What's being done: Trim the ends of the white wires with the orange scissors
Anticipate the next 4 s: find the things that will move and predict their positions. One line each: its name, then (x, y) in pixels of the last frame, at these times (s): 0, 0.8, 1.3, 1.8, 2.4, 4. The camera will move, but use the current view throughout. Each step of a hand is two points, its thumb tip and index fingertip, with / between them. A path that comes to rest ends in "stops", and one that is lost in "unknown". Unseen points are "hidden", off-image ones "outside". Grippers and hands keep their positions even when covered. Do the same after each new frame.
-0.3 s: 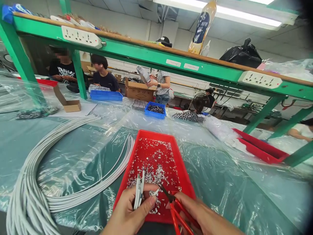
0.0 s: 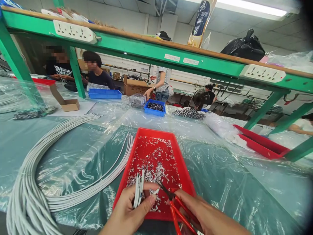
orange scissors: (176, 206) (179, 203) (195, 194) (189, 203) (191, 202) hidden
small bunch of white wires: (139, 191) (141, 185) (146, 207) (143, 204) (141, 197) hidden
left hand: (155, 193)/(157, 190) (157, 187)/(157, 185) (158, 209)/(164, 219) (154, 208)/(161, 211) (159, 199)/(156, 203) unknown
right hand: outside/(167, 202) (180, 213)/(169, 190) (192, 208)/(180, 184) (180, 229)/(175, 188) (179, 223)/(173, 188) unknown

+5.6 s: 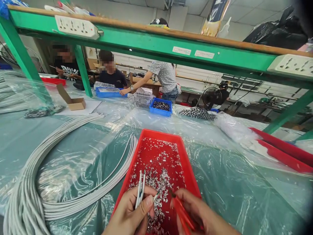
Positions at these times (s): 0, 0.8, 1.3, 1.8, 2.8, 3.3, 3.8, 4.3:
orange scissors: hidden (182, 206) (182, 217) (179, 215) (184, 207) (182, 229) (182, 217) (181, 229)
small bunch of white wires: (141, 192) (138, 217) (137, 222) (136, 221) (143, 221) (140, 223) (142, 222) (141, 220)
left hand: (154, 194)/(155, 197) (153, 218)/(152, 227) (152, 229)/outside (152, 228)/(153, 234) (162, 233)/(158, 231) (159, 233)/(155, 230) outside (157, 231)/(155, 229)

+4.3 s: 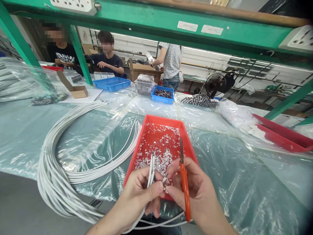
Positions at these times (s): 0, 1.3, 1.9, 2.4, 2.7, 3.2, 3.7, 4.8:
orange scissors: (184, 178) (201, 198) (197, 205) (194, 211) (190, 204) (197, 174) (192, 188) (200, 211)
small bunch of white wires: (151, 176) (149, 180) (155, 184) (154, 182) (155, 178) (158, 168) (154, 183) (146, 202)
left hand: (164, 182)/(163, 183) (163, 183)/(162, 183) (170, 190)/(170, 189) (166, 189)/(168, 189) (167, 184)/(168, 184) (170, 172)/(166, 174) (171, 191)/(168, 194) (164, 194)/(167, 208)
right hand: (165, 189)/(173, 170) (205, 230)/(190, 179) unknown

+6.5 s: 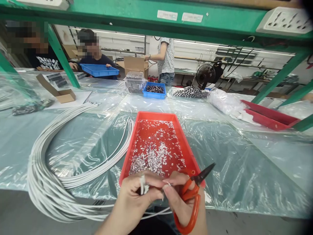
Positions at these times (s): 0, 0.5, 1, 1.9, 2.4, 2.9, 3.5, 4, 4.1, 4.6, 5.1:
orange scissors: (192, 195) (181, 190) (181, 190) (184, 192) (191, 204) (191, 211) (175, 195) (175, 188) (176, 188) (186, 202) (189, 187)
small bunch of white wires: (144, 187) (130, 186) (129, 192) (129, 197) (133, 216) (132, 219) (132, 197) (126, 186) (128, 190) (127, 188) (131, 187)
left hand: (161, 187)/(161, 188) (155, 182)/(164, 191) (153, 186)/(159, 191) (154, 189)/(160, 193) (159, 203)/(164, 207) (157, 204)/(159, 210) (150, 204)/(150, 213) (151, 186)/(154, 183) (150, 187)/(159, 184) (135, 170)/(140, 177) (151, 181)/(161, 194)
right hand: (166, 184)/(165, 183) (158, 190)/(159, 196) (153, 197)/(160, 193) (158, 186)/(159, 189) (162, 194)/(159, 203) (160, 193)/(155, 204) (154, 200)/(150, 206) (155, 188)/(152, 189) (156, 188)/(154, 186) (156, 194)/(157, 197) (173, 182)/(170, 199)

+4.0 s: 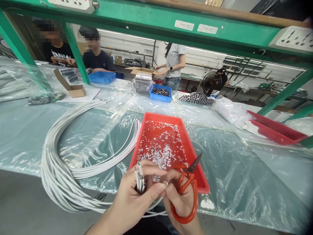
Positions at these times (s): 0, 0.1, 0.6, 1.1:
orange scissors: (186, 187) (187, 186) (197, 201) (200, 187)
small bunch of white wires: (140, 180) (141, 184) (141, 182) (147, 181)
left hand: (163, 183)/(167, 179) (161, 183)/(171, 182) (148, 166)/(154, 172) (164, 177)/(175, 190)
right hand: (167, 185)/(164, 185) (168, 185)/(165, 183) (167, 191)/(168, 193) (185, 181)/(180, 197)

